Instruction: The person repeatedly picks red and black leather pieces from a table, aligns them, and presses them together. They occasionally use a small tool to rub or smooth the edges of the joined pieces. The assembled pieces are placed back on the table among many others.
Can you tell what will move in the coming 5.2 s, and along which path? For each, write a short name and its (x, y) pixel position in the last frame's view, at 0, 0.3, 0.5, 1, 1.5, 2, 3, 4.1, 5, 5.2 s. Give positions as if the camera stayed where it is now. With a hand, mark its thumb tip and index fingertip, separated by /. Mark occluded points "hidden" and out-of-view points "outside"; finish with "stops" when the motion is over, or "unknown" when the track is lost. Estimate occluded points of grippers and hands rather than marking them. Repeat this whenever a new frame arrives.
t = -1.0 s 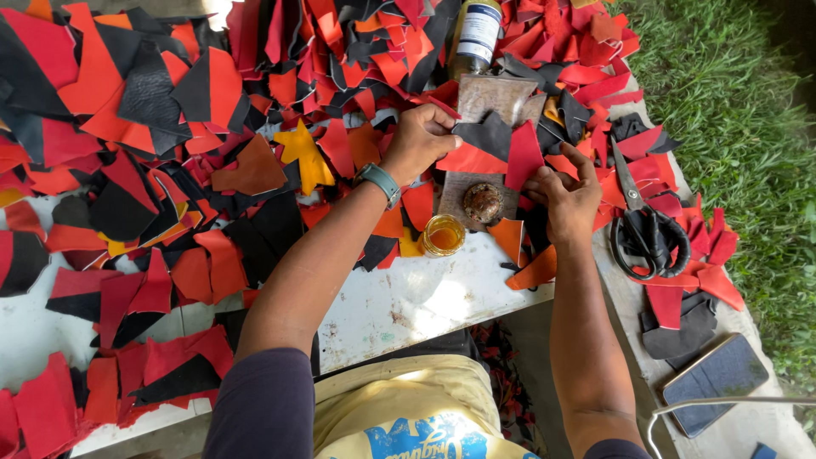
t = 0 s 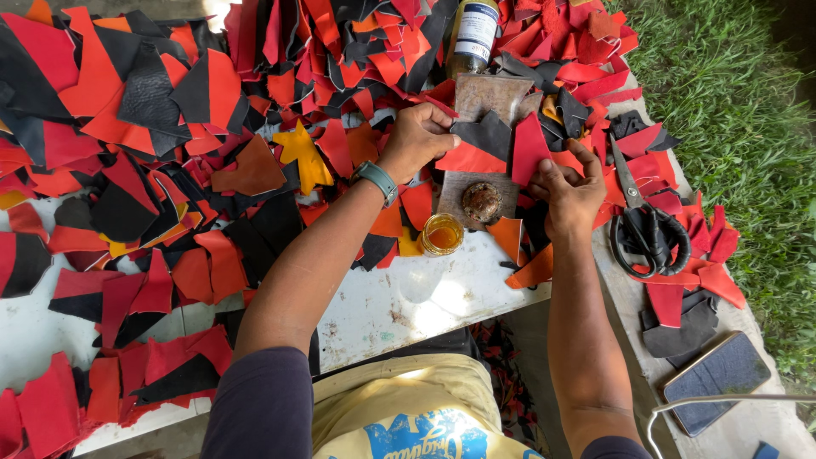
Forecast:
black and orange-red joined leather piece: (477, 145) (476, 145) (476, 144) (475, 144) (476, 144) (483, 148) (406, 309) (376, 345) (364, 340) (364, 336)
crimson leather piece: (529, 150) (524, 150) (523, 149) (522, 148) (522, 148) (537, 145) (409, 270) (392, 314) (358, 310) (347, 312)
left hand: (456, 140)/(450, 127) (456, 139)/(450, 128) (457, 140)/(450, 129) (456, 139)/(449, 128) (455, 140)/(448, 129) (473, 158)/(481, 115) (390, 295)/(382, 288) (360, 321)/(343, 311) (344, 327)/(325, 318) (341, 329)/(322, 324)
right hand: (544, 163)/(568, 145) (540, 163)/(561, 146) (537, 163)/(558, 146) (536, 162)/(556, 144) (536, 162)/(556, 145) (556, 159)/(578, 138) (465, 310)/(483, 252) (434, 331)/(448, 280) (433, 281)/(431, 245) (437, 282)/(437, 244)

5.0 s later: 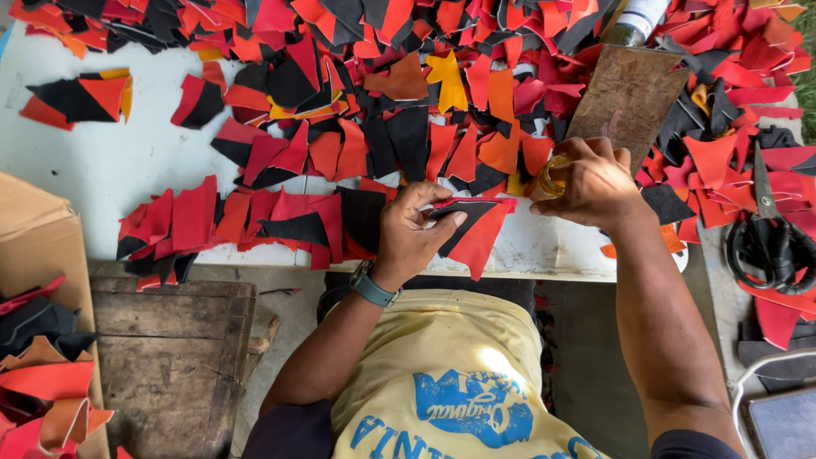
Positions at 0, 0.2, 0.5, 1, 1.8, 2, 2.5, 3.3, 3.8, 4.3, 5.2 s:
black and orange-red joined leather piece: (473, 231) (476, 226) (465, 222) (459, 213) (467, 269) (467, 270) (474, 258) (451, 248) (445, 241) (432, 236) hidden
crimson leather piece: (478, 201) (468, 200) (464, 195) (454, 189) (492, 251) (494, 252) (493, 230) (479, 230) (473, 222) (454, 215) (478, 231)
left hand: (459, 214)/(447, 199) (457, 214)/(443, 202) (456, 209)/(442, 189) (445, 205)/(430, 195) (473, 250)/(469, 226) (471, 250)/(467, 228) (470, 237)/(454, 218) (479, 232)/(459, 232) (471, 230)/(451, 227) (456, 222)/(435, 221) (477, 235)/(458, 232)
right hand: (538, 216)/(546, 184) (541, 218)/(551, 186) (563, 210)/(562, 174) (567, 218)/(574, 184) (516, 290)/(498, 236) (513, 291)/(495, 234) (517, 260)/(539, 213) (510, 268)/(524, 218) (481, 298)/(487, 240) (572, 207)/(577, 181) (533, 252)/(544, 193)

